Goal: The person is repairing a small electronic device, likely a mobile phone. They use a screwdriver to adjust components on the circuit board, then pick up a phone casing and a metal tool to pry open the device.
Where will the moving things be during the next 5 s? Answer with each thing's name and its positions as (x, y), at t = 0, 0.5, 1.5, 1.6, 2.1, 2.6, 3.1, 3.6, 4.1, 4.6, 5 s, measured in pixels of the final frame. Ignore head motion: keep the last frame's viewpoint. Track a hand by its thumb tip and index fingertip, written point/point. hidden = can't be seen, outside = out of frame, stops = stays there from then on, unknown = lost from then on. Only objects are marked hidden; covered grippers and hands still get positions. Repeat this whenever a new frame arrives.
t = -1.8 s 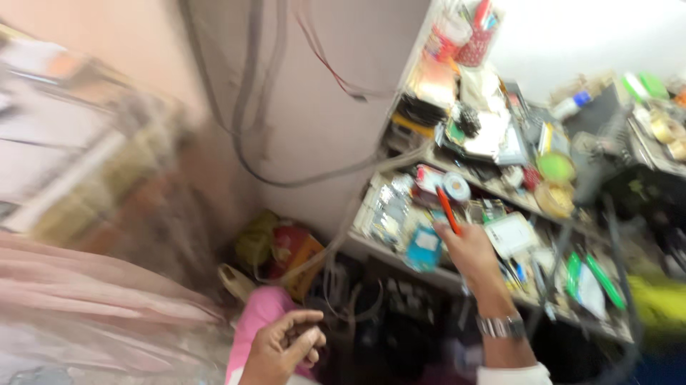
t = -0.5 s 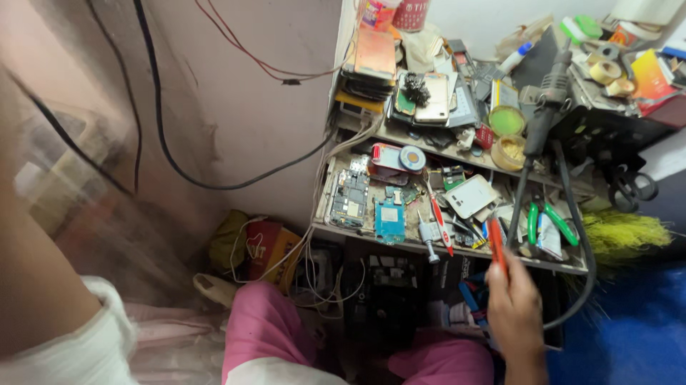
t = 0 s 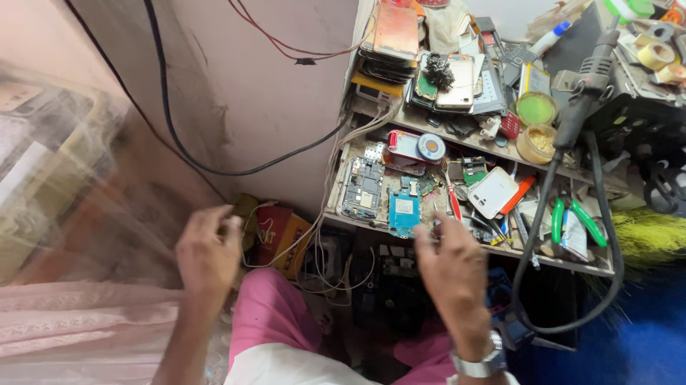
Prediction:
blue phone circuit board: (404, 210) (404, 210) (363, 205) (344, 188) (317, 200) (287, 217) (302, 284) (317, 341) (326, 359) (329, 351) (334, 353)
dark phone display chassis: (364, 185) (364, 185) (364, 185) (364, 185) (373, 176) (377, 189) (359, 291) (352, 355) (370, 368) stops
left hand: (240, 216)/(233, 206) outside/(380, 379) (362, 200)/(372, 189) (347, 192)/(369, 190) (325, 195)/(354, 191) (313, 208)/(328, 194) (327, 259)/(344, 245) (355, 323)/(352, 305) (352, 325)/(356, 308) (351, 324)/(348, 297) (356, 337)/(346, 298)
right hand: (422, 231)/(439, 214) (410, 228)/(442, 212) (355, 231)/(367, 211) (343, 240)/(356, 211) (372, 188)/(406, 164) (387, 189)/(386, 181) (377, 280)/(385, 273) (363, 331)/(377, 331) (370, 340)/(383, 340) stops

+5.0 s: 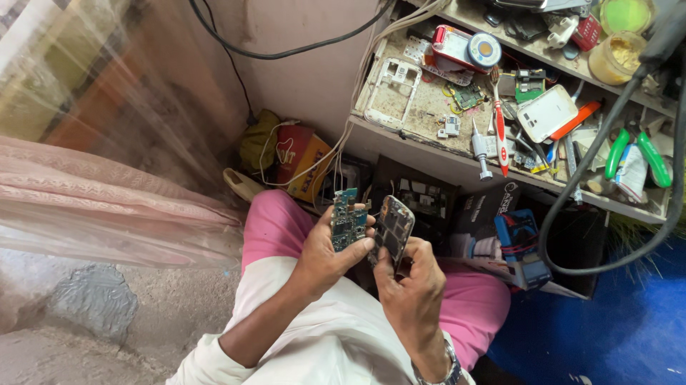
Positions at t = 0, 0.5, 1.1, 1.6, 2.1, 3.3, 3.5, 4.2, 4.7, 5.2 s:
blue phone circuit board: (349, 220) (347, 221) (345, 221) (343, 222) (343, 222) (347, 228) (348, 228) (348, 232) (347, 232) (363, 245)
dark phone display chassis: (392, 231) (383, 233) (380, 232) (378, 232) (378, 233) (387, 243) (387, 243) (387, 243) (384, 244) (386, 234)
left hand: (369, 243)/(361, 208) (364, 231)/(365, 217) (361, 233)/(364, 217) (361, 233)/(364, 217) (359, 231)/(363, 217) (364, 241)/(365, 228) (364, 242)/(366, 229) (364, 242)/(368, 230) (361, 240)/(361, 233) (373, 261)/(360, 221)
right hand: (380, 250)/(395, 253) (371, 255)/(386, 256) (370, 254)/(386, 255) (368, 255)/(384, 256) (366, 256)/(383, 256) (371, 246)/(377, 234) (371, 245)/(377, 234) (369, 246)/(378, 232) (365, 246)/(374, 233) (384, 246)/(381, 230)

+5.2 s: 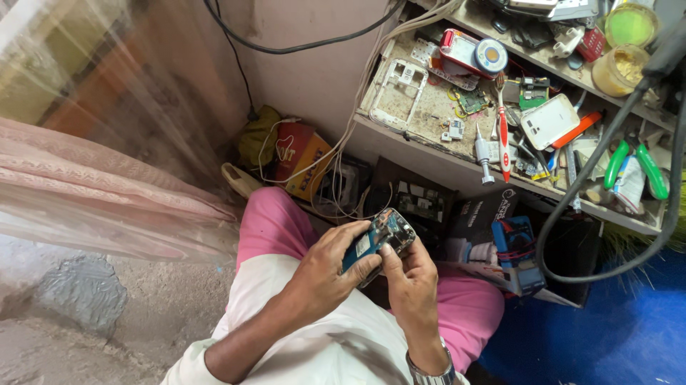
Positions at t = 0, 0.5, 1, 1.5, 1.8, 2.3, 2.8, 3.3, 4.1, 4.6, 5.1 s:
blue phone circuit board: (367, 245) (375, 253) (383, 253) (374, 259) (370, 257) (368, 262) (369, 268) (358, 245) (362, 239) (358, 236) (359, 234)
dark phone display chassis: (390, 234) (384, 251) (388, 250) (379, 254) (374, 253) (371, 255) (372, 262) (359, 241) (361, 236) (357, 233) (358, 231)
left hand: (376, 261)/(364, 221) (382, 282)/(363, 213) (387, 287)/(375, 218) (364, 255)/(365, 246) (370, 264)/(370, 248) (362, 259)/(360, 245) (361, 254)/(370, 252) (344, 234)/(352, 229) (360, 260)/(356, 198) (357, 252)/(353, 192) (356, 249)/(354, 191)
right hand: (387, 246)/(383, 230) (418, 243)/(392, 231) (393, 252)/(391, 231) (395, 256)/(391, 238) (396, 258)/(388, 245) (397, 261)/(389, 253) (392, 264)/(383, 262) (371, 269)/(390, 245) (351, 275)/(379, 237) (350, 277)/(381, 241) (350, 275)/(381, 250)

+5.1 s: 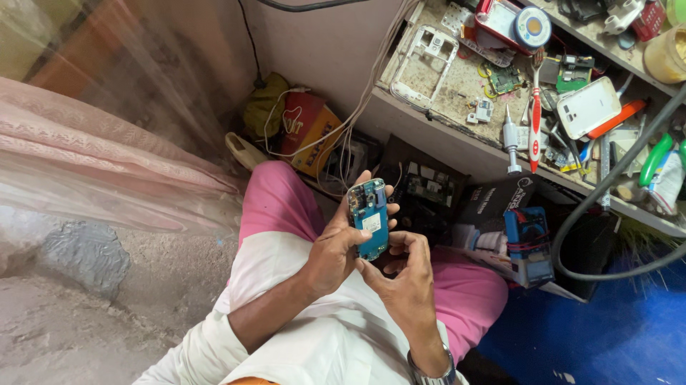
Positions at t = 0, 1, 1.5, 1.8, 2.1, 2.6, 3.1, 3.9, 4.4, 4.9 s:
blue phone circuit board: (370, 220) (371, 227) (368, 239) (366, 242) (365, 243) (366, 244) (368, 243) (369, 243) (373, 250) (378, 256)
dark phone display chassis: (369, 217) (370, 223) (368, 236) (367, 239) (366, 240) (368, 239) (370, 240) (370, 240) (374, 247) (378, 253)
left hand: (365, 237)/(367, 174) (367, 247)/(371, 179) (361, 236)/(373, 189) (359, 243)/(374, 195) (359, 245)/(378, 198) (363, 247)/(378, 198) (362, 246)/(379, 201) (357, 234)/(366, 226) (343, 221)/(370, 225) (353, 234)/(375, 226)
right hand: (356, 262)/(391, 238) (357, 262)/(390, 239) (379, 232)/(392, 207) (382, 232)/(395, 212) (379, 233)/(395, 209) (377, 234)/(397, 215) (381, 228)/(392, 216) (388, 230)/(390, 221) (395, 231)/(395, 223) (404, 230)/(397, 222)

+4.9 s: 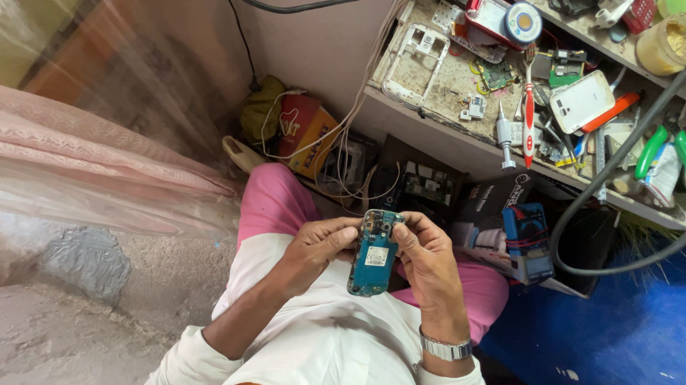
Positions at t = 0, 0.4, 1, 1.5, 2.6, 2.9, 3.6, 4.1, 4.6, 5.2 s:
blue phone circuit board: (375, 253) (374, 254) (374, 248) (381, 242) (378, 256) (376, 259) (366, 258) (372, 248) (368, 261) (326, 231)
dark phone display chassis: (375, 250) (374, 251) (375, 245) (382, 238) (378, 253) (376, 255) (366, 257) (372, 247) (367, 257) (325, 229)
left hand: (350, 231)/(372, 224) (355, 229)/(372, 225) (363, 247)/(375, 237) (364, 251)/(376, 229) (372, 264)/(373, 252) (370, 265)/(373, 252) (362, 257)/(368, 248) (362, 250)/(369, 246) (349, 255)/(390, 242) (306, 230)/(347, 211)
right hand: (401, 226)/(395, 219) (399, 228)/(392, 221) (401, 225)/(397, 219) (403, 235)/(405, 224) (406, 230)/(400, 222) (403, 231)/(397, 224) (405, 229)/(392, 220) (399, 232)/(389, 221) (396, 239)/(383, 224) (564, 174)/(569, 168)

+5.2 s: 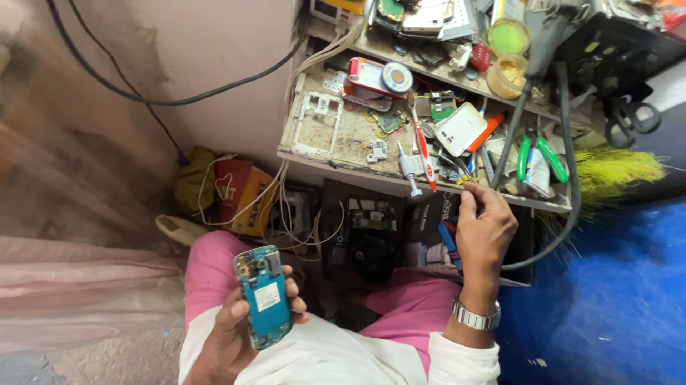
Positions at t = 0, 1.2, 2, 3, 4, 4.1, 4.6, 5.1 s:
blue phone circuit board: (265, 296) (258, 294) (254, 294) (245, 296) (272, 280) (274, 280) (286, 287) (285, 285)
dark phone display chassis: (264, 294) (257, 291) (254, 291) (244, 294) (272, 278) (273, 278) (285, 285) (283, 282)
white phone back cover: (461, 128) (461, 128) (453, 124) (328, 124) (312, 135) stops
black and silver phone battery: hidden hidden hidden hidden (488, 156) (433, 205) (349, 277) (297, 299)
left hand: (241, 303)/(285, 269) (237, 295)/(274, 266) (234, 295)/(271, 267) (224, 300)/(260, 270) (242, 281)/(291, 262) (244, 285)/(294, 265) (265, 300)/(301, 257) (266, 307)/(302, 261)
right hand: (466, 190)/(470, 184) (505, 169)/(509, 166) (444, 152)/(446, 145) (338, 155)/(331, 146) (503, 161)/(504, 150) (451, 216)/(453, 191) (362, 276)/(346, 258) (299, 320)/(305, 314)

